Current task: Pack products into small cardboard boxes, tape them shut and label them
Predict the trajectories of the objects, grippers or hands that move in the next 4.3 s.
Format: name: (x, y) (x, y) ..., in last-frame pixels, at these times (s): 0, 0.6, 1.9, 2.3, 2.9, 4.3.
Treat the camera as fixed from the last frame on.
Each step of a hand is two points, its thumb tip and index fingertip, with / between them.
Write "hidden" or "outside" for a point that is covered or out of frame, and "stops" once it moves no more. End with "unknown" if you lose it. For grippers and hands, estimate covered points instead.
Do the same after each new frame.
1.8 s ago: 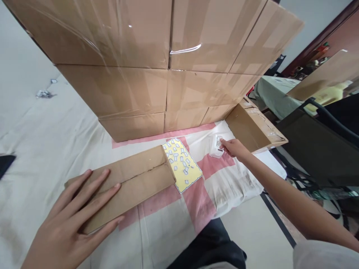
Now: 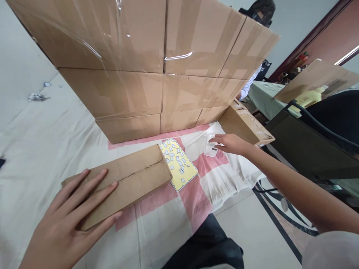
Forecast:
long brown cardboard box: (122, 183) (122, 183) (113, 187) (104, 191) stops
left hand: (115, 209)/(116, 182) (118, 211)/(117, 183) (107, 221)/(109, 200) (176, 223)/(204, 216) (216, 158)/(221, 140) (218, 161)/(216, 138)
right hand: (215, 145)/(210, 143) (217, 146)/(218, 147) (222, 144)/(220, 145) (221, 147)/(220, 152) (226, 153)/(222, 155) (220, 156)/(220, 164)

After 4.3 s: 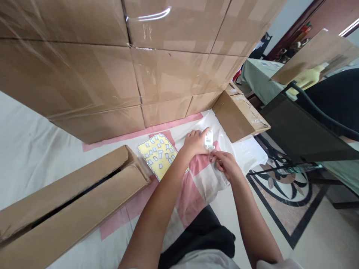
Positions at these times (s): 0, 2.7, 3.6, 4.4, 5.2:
long brown cardboard box: (73, 205) (73, 205) (73, 205) (82, 201) (86, 193)
strip of clear tape: (213, 155) hidden (211, 160) outside (23, 229)
left hand: (210, 153)/(208, 129) (226, 148)/(224, 158) (210, 156)/(204, 152) outside (27, 228)/(28, 221)
right hand: (213, 150)/(212, 157) (211, 154)/(212, 165) (208, 165)/(208, 174) (86, 219)/(81, 194) (81, 221)/(79, 190)

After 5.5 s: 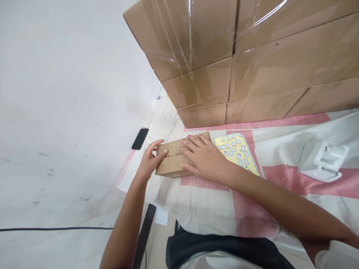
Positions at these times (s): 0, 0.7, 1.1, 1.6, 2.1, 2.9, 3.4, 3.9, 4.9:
long brown cardboard box: (181, 156) (181, 156) (181, 157) (185, 158) (184, 155) (184, 155) (184, 155) (189, 152) (190, 154)
small white label sticker: hidden hidden hidden hidden hidden (248, 147) (227, 155) (215, 167) (213, 168)
left hand: (167, 150)/(163, 142) (171, 150)/(165, 147) (155, 153)/(162, 149) (164, 162)/(162, 165) (274, 249)/(249, 227) (288, 236)/(263, 213) (248, 182)/(245, 177) (212, 168)/(221, 148) (216, 175)/(227, 154)
right hand: (180, 165)/(181, 151) (180, 162)/(182, 152) (181, 163)/(183, 152) (191, 144)/(191, 146) (248, 146)/(238, 145) (248, 146)/(245, 149) (228, 156)/(228, 156) (216, 167)/(218, 168) (214, 164)/(213, 154)

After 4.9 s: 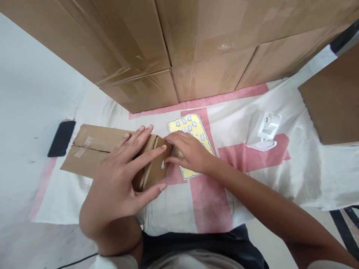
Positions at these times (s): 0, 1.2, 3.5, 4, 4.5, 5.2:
long brown cardboard box: (118, 155) (117, 155) (348, 97) stops
brown cardboard box with tape remnants: hidden hidden (93, 61) (93, 61) (81, 64) (50, 158)
yellow product carton: hidden hidden outside (81, 64) (58, 97) outside
left hand: (161, 177)/(170, 146) (161, 175)/(168, 147) (83, 152)/(79, 143) (95, 82)/(84, 72) unknown

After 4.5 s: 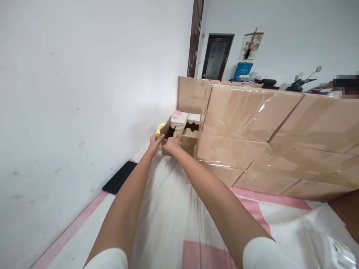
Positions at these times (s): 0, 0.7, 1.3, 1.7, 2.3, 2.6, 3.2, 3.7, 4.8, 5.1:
brown cardboard box with tape remnants: (172, 137) (157, 210) outside outside outside outside outside outside outside outside
yellow product carton: (167, 157) (137, 228) outside hidden outside outside outside outside outside outside
right hand: (163, 147)/(169, 142) (156, 232)/(166, 226) outside outside outside outside outside outside outside outside

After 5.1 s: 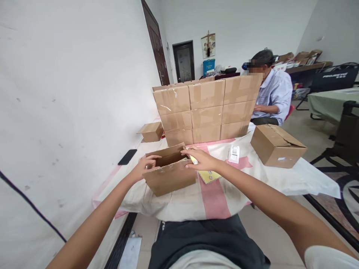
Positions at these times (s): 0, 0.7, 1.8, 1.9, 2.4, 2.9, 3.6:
yellow product carton: (180, 162) (172, 168) hidden hidden hidden hidden hidden
left hand: (159, 166)/(149, 170) (159, 174)/(165, 169) (139, 157)/(155, 158) (149, 162)/(157, 162) (166, 169)/(166, 161) (170, 175)/(168, 165) (169, 176)/(167, 166)
right hand: (186, 167)/(180, 154) (181, 175)/(179, 168) (186, 162)/(181, 155) (187, 161)/(185, 150) (215, 155)/(215, 150) (236, 149)/(236, 153) (233, 151)/(234, 154)

